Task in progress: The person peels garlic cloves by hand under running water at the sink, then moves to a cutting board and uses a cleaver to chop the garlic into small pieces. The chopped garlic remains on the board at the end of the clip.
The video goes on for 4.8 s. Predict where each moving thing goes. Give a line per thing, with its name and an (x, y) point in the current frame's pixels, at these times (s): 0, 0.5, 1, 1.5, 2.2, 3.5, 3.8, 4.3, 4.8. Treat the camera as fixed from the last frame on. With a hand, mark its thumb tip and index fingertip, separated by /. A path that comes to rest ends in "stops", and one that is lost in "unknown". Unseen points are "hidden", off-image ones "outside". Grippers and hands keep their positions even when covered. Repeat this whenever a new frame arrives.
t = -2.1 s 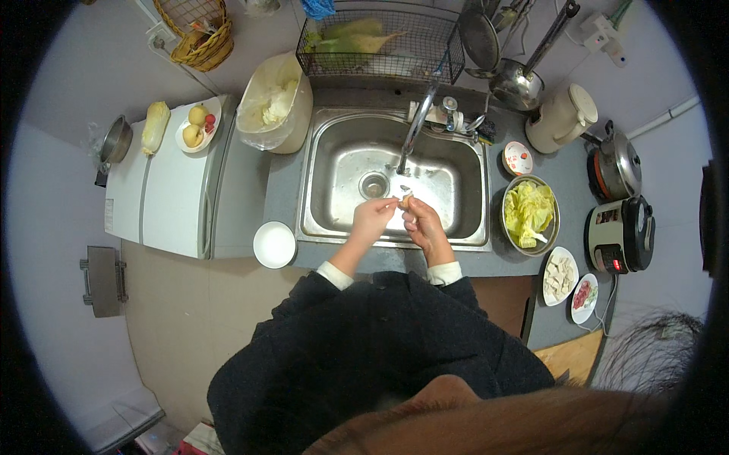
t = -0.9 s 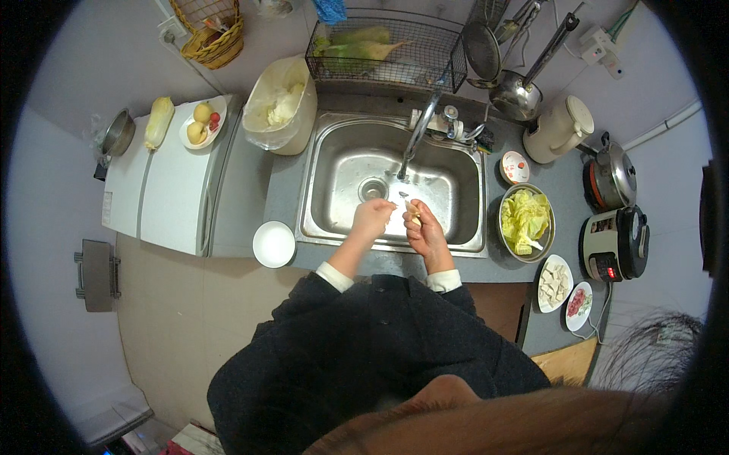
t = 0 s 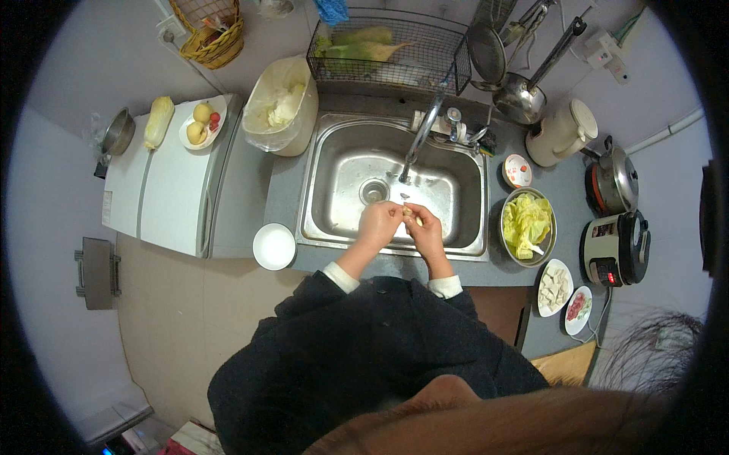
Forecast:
garlic cloves: (407, 213) (407, 208) (405, 210) (407, 212) (411, 203) (410, 203) (409, 205) (409, 206) (426, 207)
left hand: (401, 210)/(400, 207) (394, 202)/(394, 201) (401, 211)/(400, 211) (399, 206)/(398, 208) (404, 203)/(404, 212) (403, 206)/(403, 206) (402, 204)/(404, 204) (400, 204)/(404, 205) (384, 195)/(384, 194)
right hand: (404, 217)/(404, 206) (411, 211)/(406, 201) (409, 215)/(403, 202) (413, 214)/(406, 204) (414, 205)/(414, 196) (414, 206)/(414, 199) (416, 207)/(414, 199) (418, 203)/(410, 197) (437, 200)/(421, 194)

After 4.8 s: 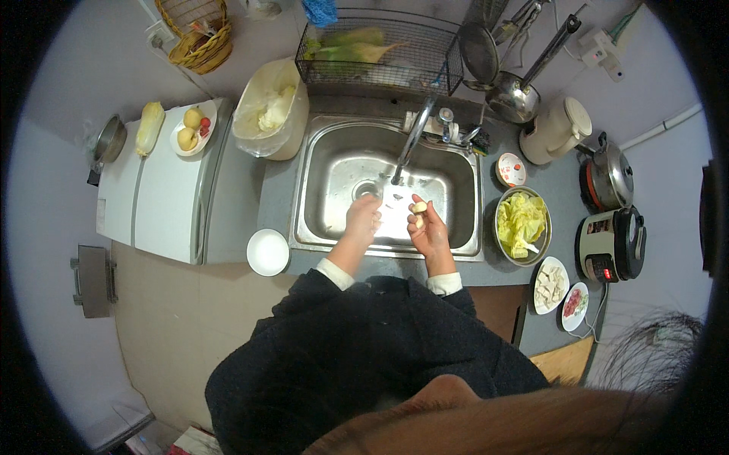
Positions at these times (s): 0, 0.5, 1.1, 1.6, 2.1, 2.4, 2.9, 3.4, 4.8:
garlic cloves: (419, 209) (392, 216) (399, 213) (399, 210) (397, 215) (410, 210) (401, 208) (397, 210) (400, 205)
left hand: (377, 198)/(377, 197) (375, 194)/(387, 192) (381, 202)/(386, 199) (395, 210)/(398, 212) (395, 213)/(394, 217) (394, 209)/(394, 214) (396, 205)/(396, 204) (391, 212)/(389, 210) (396, 205)/(393, 205)
right hand: (431, 201)/(414, 196) (390, 213)/(390, 200) (405, 203)/(401, 202) (404, 210)/(398, 204) (400, 217)/(396, 211) (417, 204)/(408, 198) (406, 207)/(402, 202) (401, 214)/(398, 208) (400, 210)/(398, 199)

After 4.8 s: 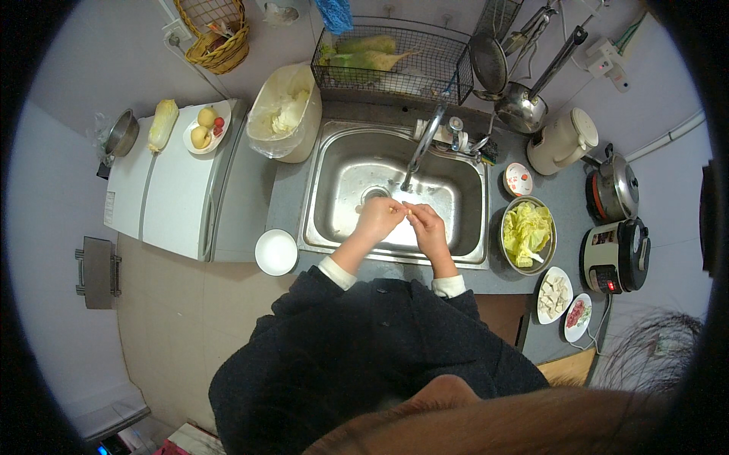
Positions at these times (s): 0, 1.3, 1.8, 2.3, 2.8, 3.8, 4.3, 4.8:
left hand: (404, 211)/(401, 210) (403, 209)/(404, 212) (391, 200)/(395, 203) (407, 211)/(405, 209) (405, 209)/(405, 212) (404, 213)/(403, 212) (401, 208)/(400, 210) (381, 193)/(394, 197)
right hand: (408, 215)/(407, 204) (408, 213)/(404, 205) (424, 205)/(413, 201) (413, 213)/(411, 205) (409, 214)/(408, 206) (411, 214)/(412, 203) (424, 209)/(419, 197) (411, 214)/(410, 203)

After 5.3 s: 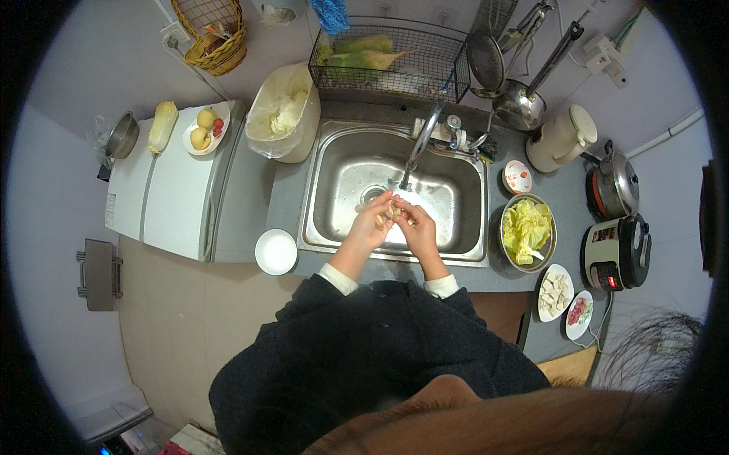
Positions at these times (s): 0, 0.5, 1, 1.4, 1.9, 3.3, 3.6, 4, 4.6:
garlic cloves: (395, 212) (406, 232) (395, 236) (398, 244) (412, 233) (424, 229) (421, 227) (421, 226) (420, 213)
left hand: (387, 203)/(390, 192) (392, 216)/(395, 209) (379, 212)/(386, 208) (390, 231)/(392, 229) (407, 232)/(408, 228) (418, 228)/(418, 226) (418, 227)/(413, 227) (415, 224)/(413, 223) (411, 215)/(410, 212)
right hand: (396, 217)/(398, 203) (412, 220)/(408, 213) (396, 227)/(393, 217) (404, 226)/(399, 220) (416, 225)/(414, 221) (426, 220)/(421, 217) (423, 219)/(418, 219) (421, 219)/(415, 220) (422, 215)/(420, 204)

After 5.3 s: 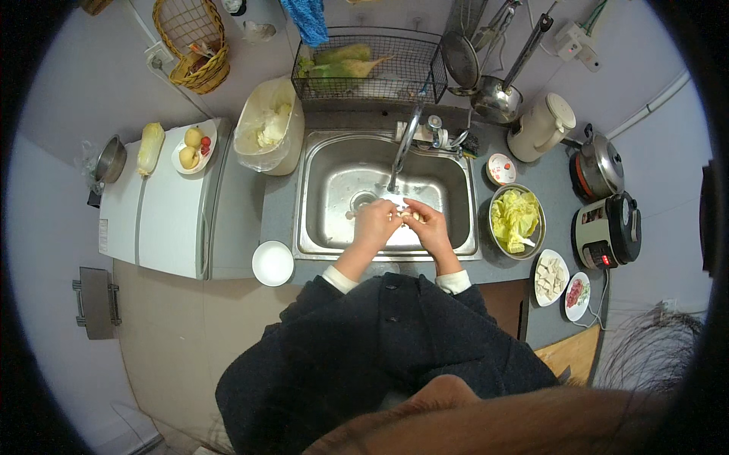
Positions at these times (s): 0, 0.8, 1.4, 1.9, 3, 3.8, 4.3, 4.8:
garlic cloves: (407, 215) (405, 212) (418, 224) (416, 224) (392, 213) (406, 232) (405, 232) (408, 222)
left hand: (398, 215)/(393, 213) (399, 211)/(399, 209) (380, 198)/(385, 197) (399, 213)/(393, 217) (386, 210)/(387, 209) (398, 224)/(397, 221) (401, 225)/(395, 224) (386, 212)/(384, 208)
right hand: (404, 217)/(404, 206) (407, 212)/(404, 205) (416, 211)/(411, 198) (415, 210)/(411, 197) (390, 215)/(388, 212) (404, 212)/(403, 220) (402, 214)/(403, 220) (409, 213)/(403, 213)

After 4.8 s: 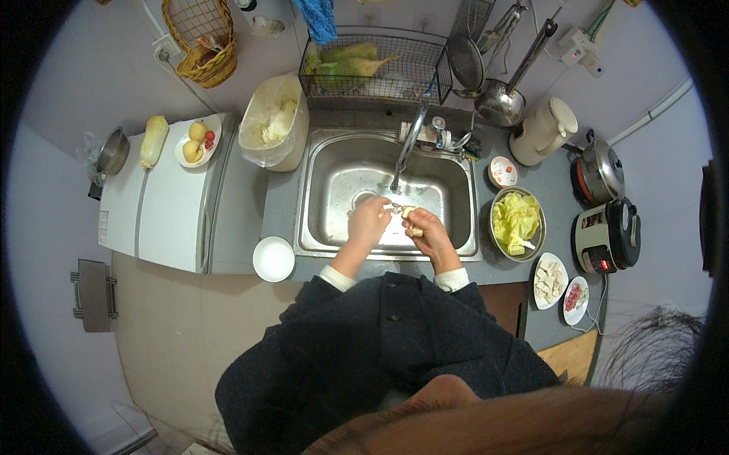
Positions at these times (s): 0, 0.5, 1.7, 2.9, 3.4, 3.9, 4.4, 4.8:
garlic cloves: (410, 221) (407, 218) (408, 219) (417, 229) (393, 218) (407, 221) stops
left hand: (388, 210)/(387, 207) (397, 216)/(395, 215) (400, 220)/(399, 218) (374, 195)/(384, 203) (376, 200)/(390, 200) (398, 220)/(398, 215) (401, 223)/(396, 219) (398, 223)/(394, 222)
right hand: (411, 212)/(405, 212) (407, 214)/(402, 214) (410, 214)/(403, 209) (414, 211)/(408, 206) (396, 213)/(395, 213) (407, 210)/(404, 211) (403, 212)/(402, 211) (403, 215)/(399, 214)

